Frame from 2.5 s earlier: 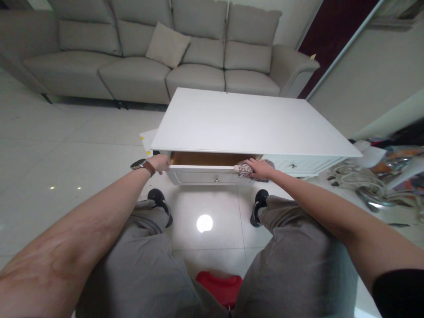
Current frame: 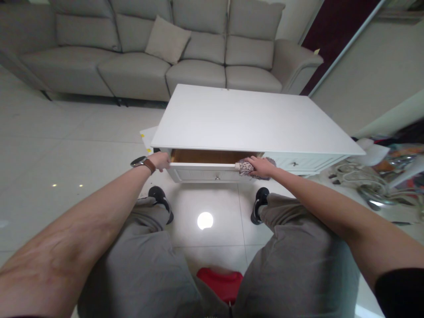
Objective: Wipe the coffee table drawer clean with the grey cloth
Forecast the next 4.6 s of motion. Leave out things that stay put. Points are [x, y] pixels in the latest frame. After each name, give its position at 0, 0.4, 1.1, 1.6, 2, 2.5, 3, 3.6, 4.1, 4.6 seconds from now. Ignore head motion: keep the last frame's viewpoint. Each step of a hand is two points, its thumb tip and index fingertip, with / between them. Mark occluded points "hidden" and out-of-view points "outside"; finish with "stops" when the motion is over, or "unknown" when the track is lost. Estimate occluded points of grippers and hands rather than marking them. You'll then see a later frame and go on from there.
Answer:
grey patterned cloth: [250, 167] [250, 167] [252, 164] [244, 165] [236, 165] [226, 165] [176, 162] [205, 179] [255, 174] [190, 167]
left hand: [168, 168]/[169, 168] [169, 167]/[168, 169] [169, 168]/[168, 169] [169, 169]/[169, 169] [168, 168]/[169, 168] [163, 170]/[170, 161] [151, 154]/[150, 152] [172, 166]/[174, 165] [172, 165]/[174, 165] [173, 153]/[172, 163]
right hand: [249, 173]/[243, 161] [249, 174]/[243, 161] [257, 169]/[248, 158] unknown

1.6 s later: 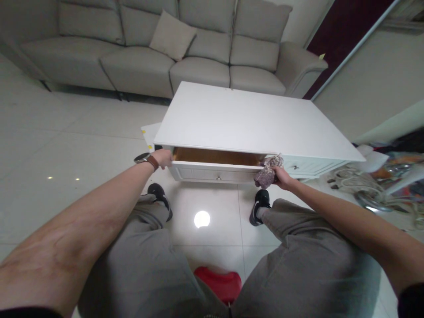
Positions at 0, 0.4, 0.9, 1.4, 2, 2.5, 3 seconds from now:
grey patterned cloth: [246, 166] [238, 166] [228, 166] [178, 160] [206, 178] [257, 175] [193, 166]
left hand: [171, 167]/[171, 167] [170, 166]/[171, 166] [165, 168]/[172, 158] [154, 151]/[153, 149] [174, 164]/[176, 163] [175, 163]/[176, 163] [176, 151]/[174, 161]

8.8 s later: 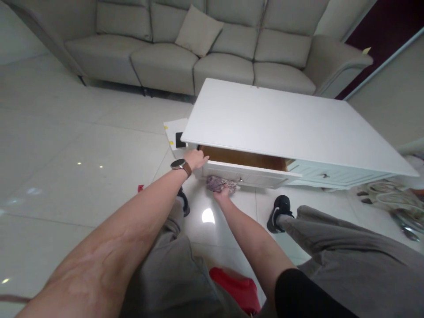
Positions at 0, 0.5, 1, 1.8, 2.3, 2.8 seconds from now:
grey patterned cloth: [220, 185] [216, 190] [247, 160] [268, 143] [278, 136] [278, 136]
left hand: [211, 156]/[202, 161] [201, 157]/[201, 160] [246, 156]/[240, 143] [225, 124]/[224, 118] [204, 163]/[211, 160] [204, 160]/[210, 136]
right hand: [215, 179]/[213, 178] [225, 189]/[219, 187] [266, 149]/[252, 152] unknown

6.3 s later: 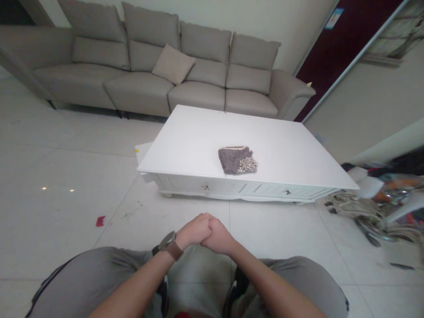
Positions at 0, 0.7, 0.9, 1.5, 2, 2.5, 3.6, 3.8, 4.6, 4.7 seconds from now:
white drawer with wooden interior: [206, 186] [206, 186] [206, 186] [206, 186] [206, 186] [206, 186] [206, 187] [206, 188] [209, 205] [209, 204]
right hand: [201, 239]/[194, 235] [200, 237]/[192, 230] [199, 238]/[192, 231] [200, 239]/[194, 231] [200, 240]/[193, 232] [200, 240]/[193, 231] [231, 207]/[230, 199] [233, 209]/[231, 202] [231, 230]/[227, 216] [230, 231]/[227, 214]

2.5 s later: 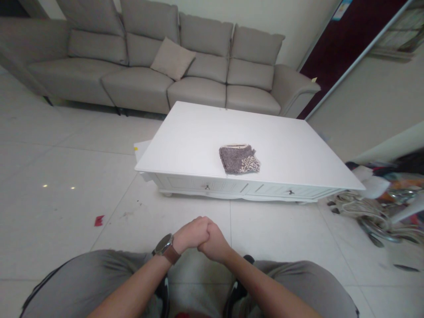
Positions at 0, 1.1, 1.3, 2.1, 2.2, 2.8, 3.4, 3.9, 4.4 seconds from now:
grey patterned cloth: [238, 159] [238, 159] [238, 159] [238, 159] [238, 159] [238, 159] [238, 159] [239, 159] [226, 178]
white drawer with wooden interior: [207, 185] [206, 187] [206, 188] [210, 206] [209, 206] [207, 219] [217, 235] [223, 226] [223, 236]
left hand: [203, 235]/[213, 235] [209, 200]/[210, 189] [209, 204]/[210, 193] [203, 242]/[207, 223] [204, 243]/[207, 225] [199, 268]/[205, 243] [226, 193]/[226, 192] [238, 171]/[241, 158] [227, 183]/[227, 176]
right hand: [200, 244]/[193, 235] [233, 209]/[231, 201] [235, 212]/[233, 204] [232, 234]/[228, 218] [232, 234]/[228, 216] [231, 250]/[227, 239] [232, 260]/[227, 250] [231, 255]/[224, 243] [239, 219]/[237, 205]

